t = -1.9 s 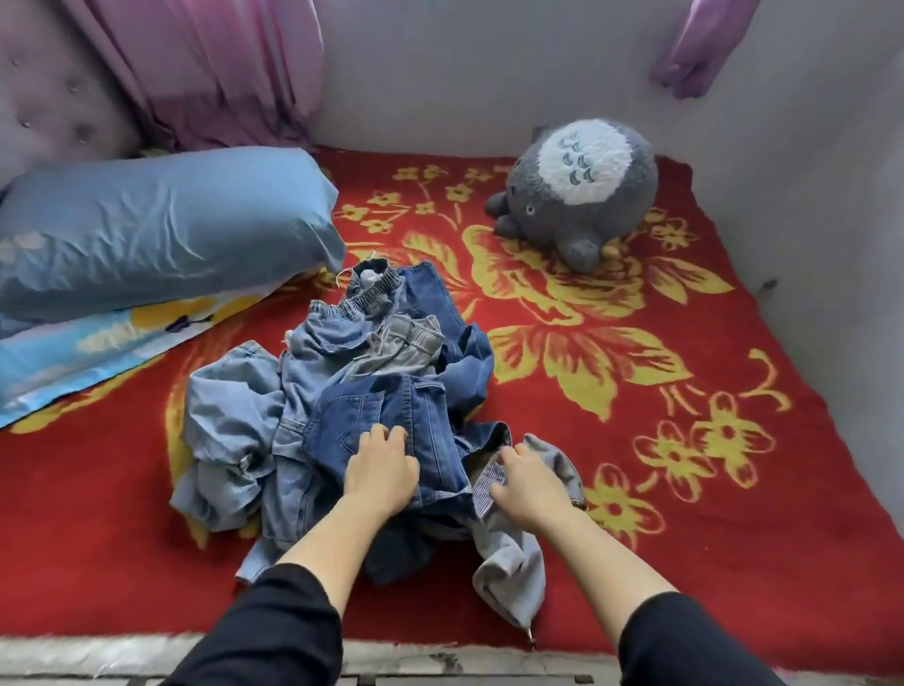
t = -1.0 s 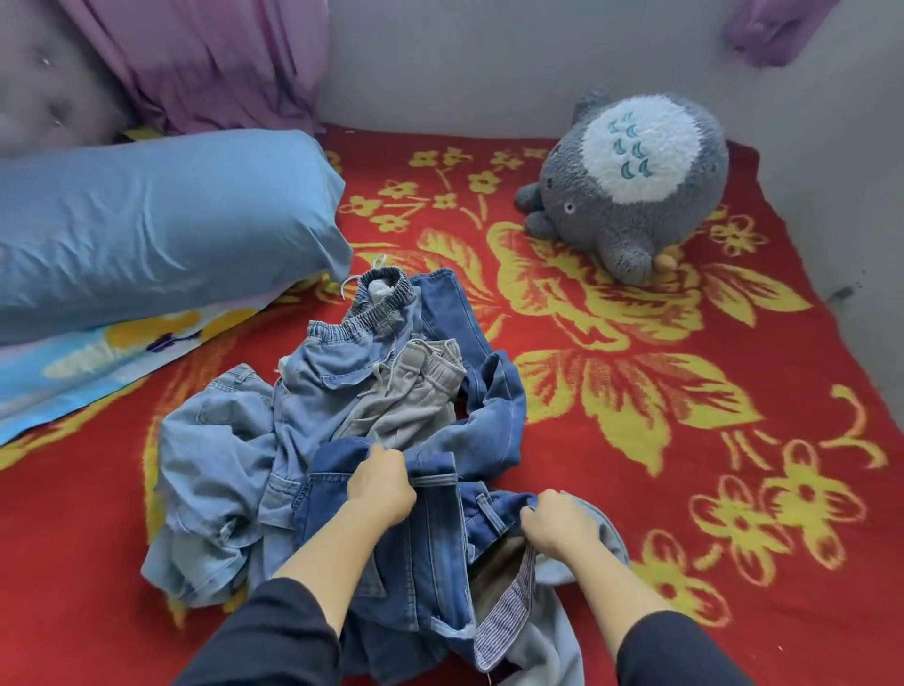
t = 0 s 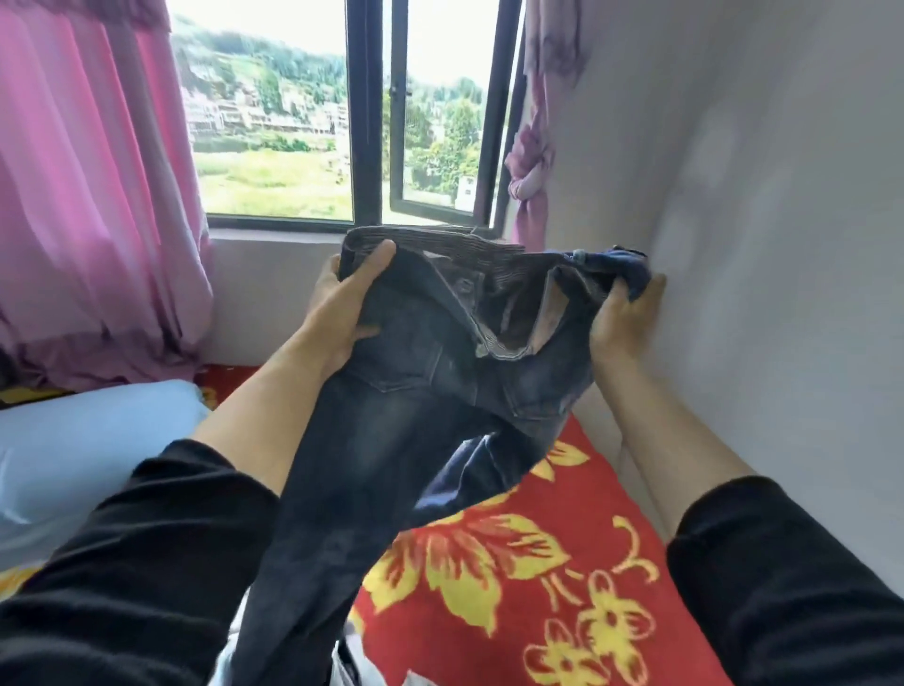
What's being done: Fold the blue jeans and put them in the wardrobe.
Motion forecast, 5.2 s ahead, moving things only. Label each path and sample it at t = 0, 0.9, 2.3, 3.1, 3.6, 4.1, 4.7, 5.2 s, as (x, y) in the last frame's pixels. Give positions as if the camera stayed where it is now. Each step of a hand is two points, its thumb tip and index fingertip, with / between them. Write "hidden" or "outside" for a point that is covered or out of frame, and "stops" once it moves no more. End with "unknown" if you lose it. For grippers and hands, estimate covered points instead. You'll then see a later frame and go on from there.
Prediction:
blue jeans: (417, 410) (492, 629) (468, 581) (480, 624) outside outside outside outside
left hand: (390, 240)/(379, 249) outside (366, 454)/(373, 439) outside outside outside (440, 641)/(408, 603) (444, 639)/(415, 600)
right hand: (621, 284)/(619, 276) (612, 636)/(610, 633) (465, 534)/(470, 541) outside outside outside (492, 545)/(500, 513) (537, 491)/(563, 487)

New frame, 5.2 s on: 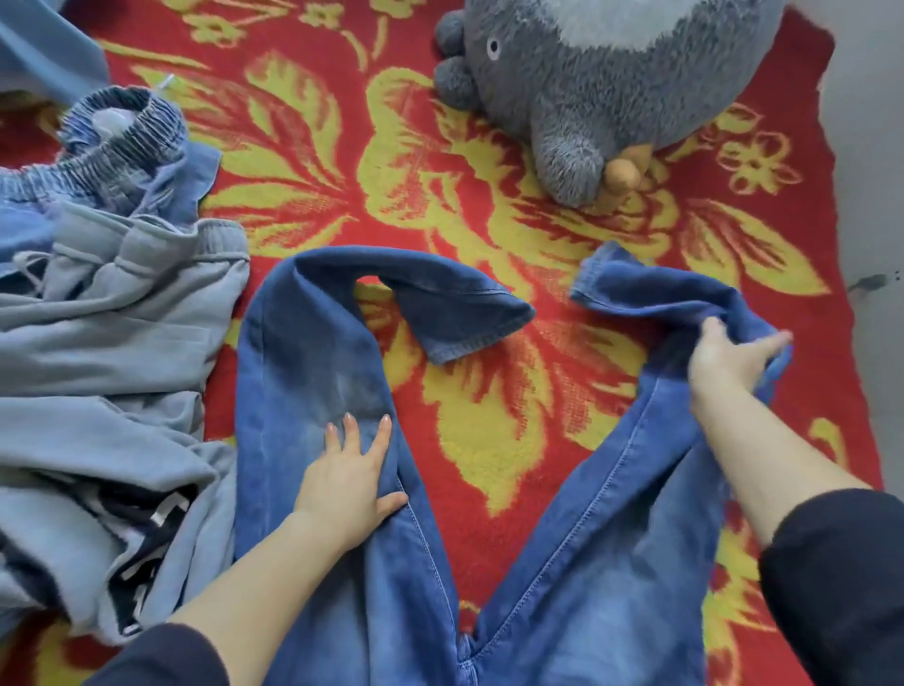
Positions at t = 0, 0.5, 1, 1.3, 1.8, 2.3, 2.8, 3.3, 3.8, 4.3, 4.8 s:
blue jeans: (424, 594) (384, 520) (359, 494) (360, 505) (381, 545) (458, 649) (467, 629) (500, 667) outside outside (660, 652)
left hand: (412, 484)/(388, 406) (398, 460)/(391, 406) (372, 452)/(383, 400) (361, 446)/(374, 397) (278, 385)/(287, 336) (380, 563)/(377, 502) outside outside outside (600, 633)/(587, 559) (642, 560)/(636, 497)
right hand: (709, 324)/(772, 338) (450, 255)/(449, 258) (405, 262)/(414, 279) (391, 281)/(402, 299) (391, 369)/(403, 367) (518, 519)/(524, 514) outside outside outside (790, 578)/(796, 577) (726, 401)/(732, 392)

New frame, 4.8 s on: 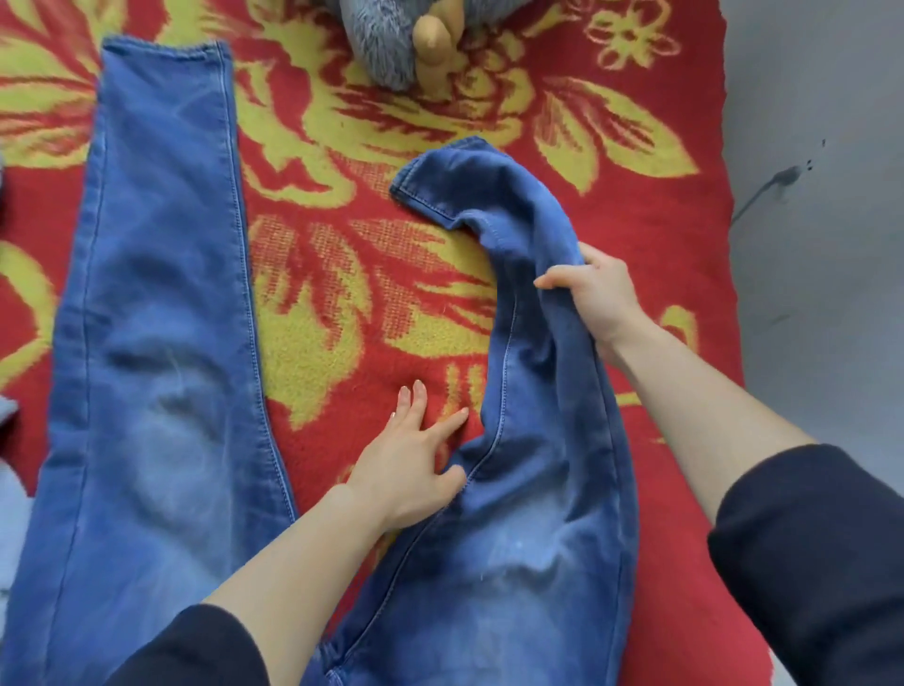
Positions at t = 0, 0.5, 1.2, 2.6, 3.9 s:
blue jeans: (452, 552) (331, 677) (120, 553) (120, 630) (89, 494)
left hand: (459, 465)/(465, 403) (553, 543)/(526, 559) (10, 484)/(47, 461) outside outside/(11, 514)
right hand: (535, 285)/(545, 276) (457, 279)/(445, 290) outside/(48, 210) outside (18, 417)/(34, 433)

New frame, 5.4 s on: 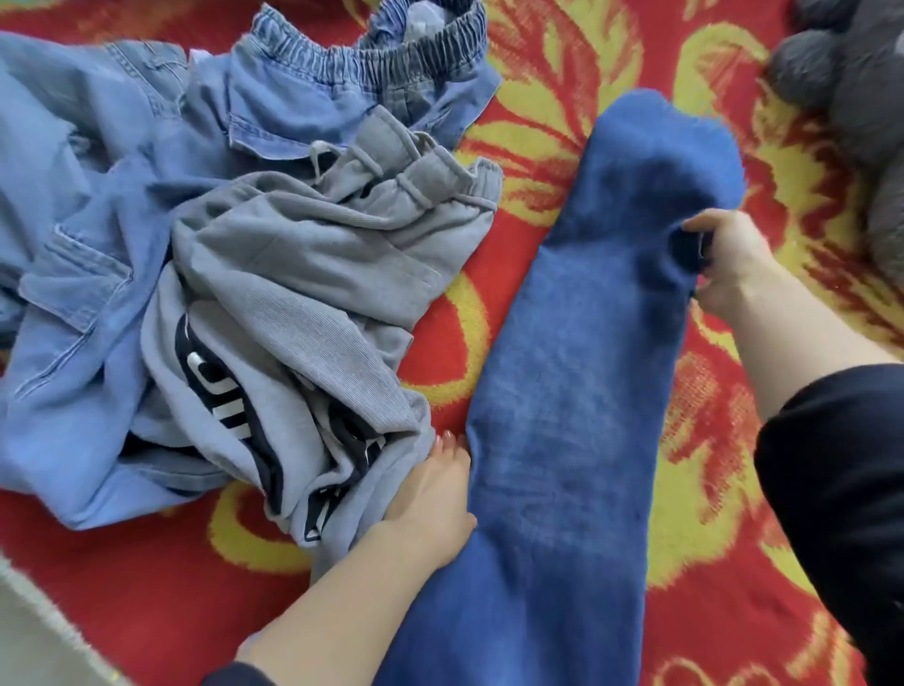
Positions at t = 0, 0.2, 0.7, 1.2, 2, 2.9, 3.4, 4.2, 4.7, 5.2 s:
blue jeans: (572, 438) (569, 452) (543, 496) (514, 609) outside outside (629, 481) (632, 505) outside outside
left hand: (482, 501)/(463, 433) (480, 495)/(462, 426) (465, 499)/(452, 426) outside outside (505, 561)/(536, 560) (584, 363)/(544, 317) outside/(498, 614) outside outside
right hand: (679, 233)/(678, 226) (680, 227)/(707, 221) (590, 488)/(643, 491) outside outside (775, 681)/(728, 661) (712, 460)/(707, 433) (676, 685)/outside outside outside

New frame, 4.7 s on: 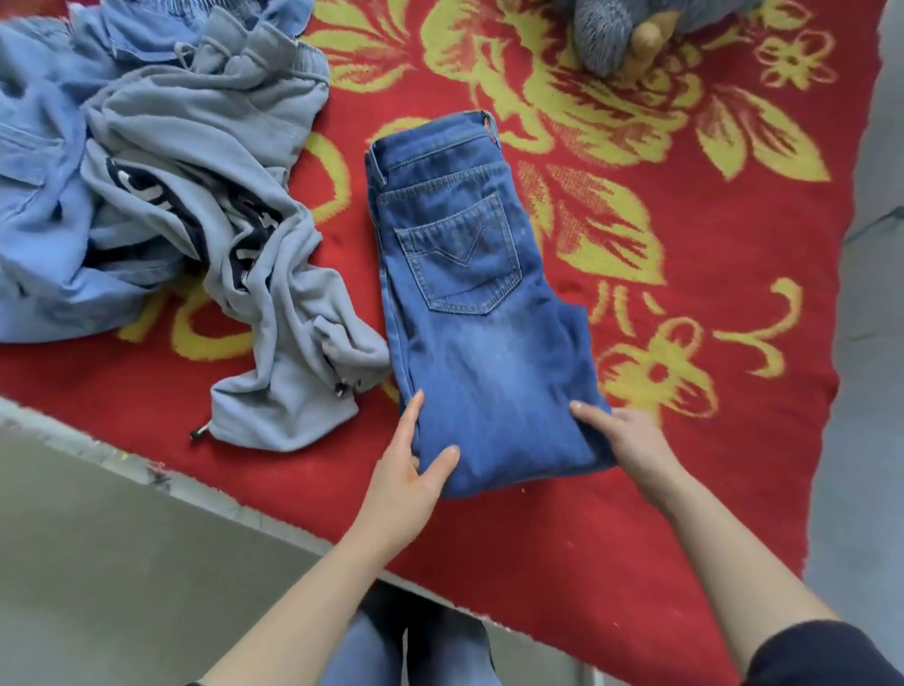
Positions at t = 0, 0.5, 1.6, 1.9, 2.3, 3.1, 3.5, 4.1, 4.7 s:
blue jeans: (480, 311) (489, 410) (486, 307) (475, 302) (478, 316) (476, 343) (478, 362) (488, 347) (474, 457)
left hand: (453, 453)/(424, 390) (466, 635)/(456, 530) (421, 241)/(417, 252) (414, 218)/(418, 225) (454, 249)/(435, 214) (450, 308)/(429, 278) (456, 340)/(447, 294) (463, 303)/(442, 261) (436, 449)/(425, 422)
right hand: (568, 408)/(570, 428) (566, 584)/(563, 499) (531, 229)/(539, 228) (489, 257)/(498, 219) (477, 255)/(477, 216) (473, 304)/(482, 276) (481, 340)/(484, 297) (483, 304)/(481, 265) (489, 434)/(489, 390)

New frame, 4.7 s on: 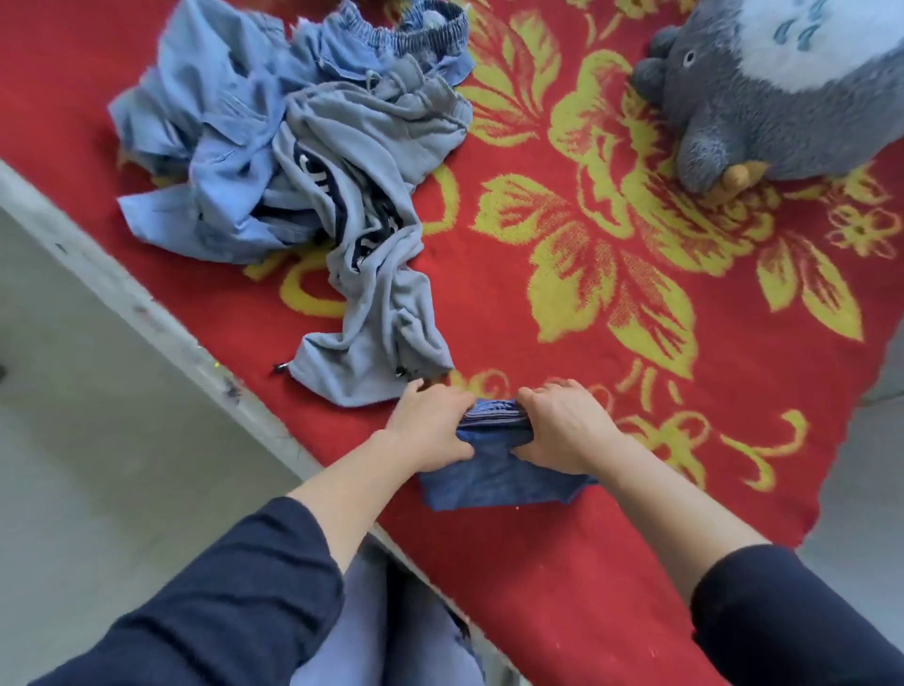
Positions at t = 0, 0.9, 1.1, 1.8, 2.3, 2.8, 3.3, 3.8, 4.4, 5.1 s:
blue jeans: (497, 460) outside outside outside outside outside outside outside outside outside
left hand: (470, 442)/(467, 420) outside outside outside outside outside outside outside outside outside
right hand: (515, 446)/(524, 412) outside outside outside outside outside outside outside outside outside

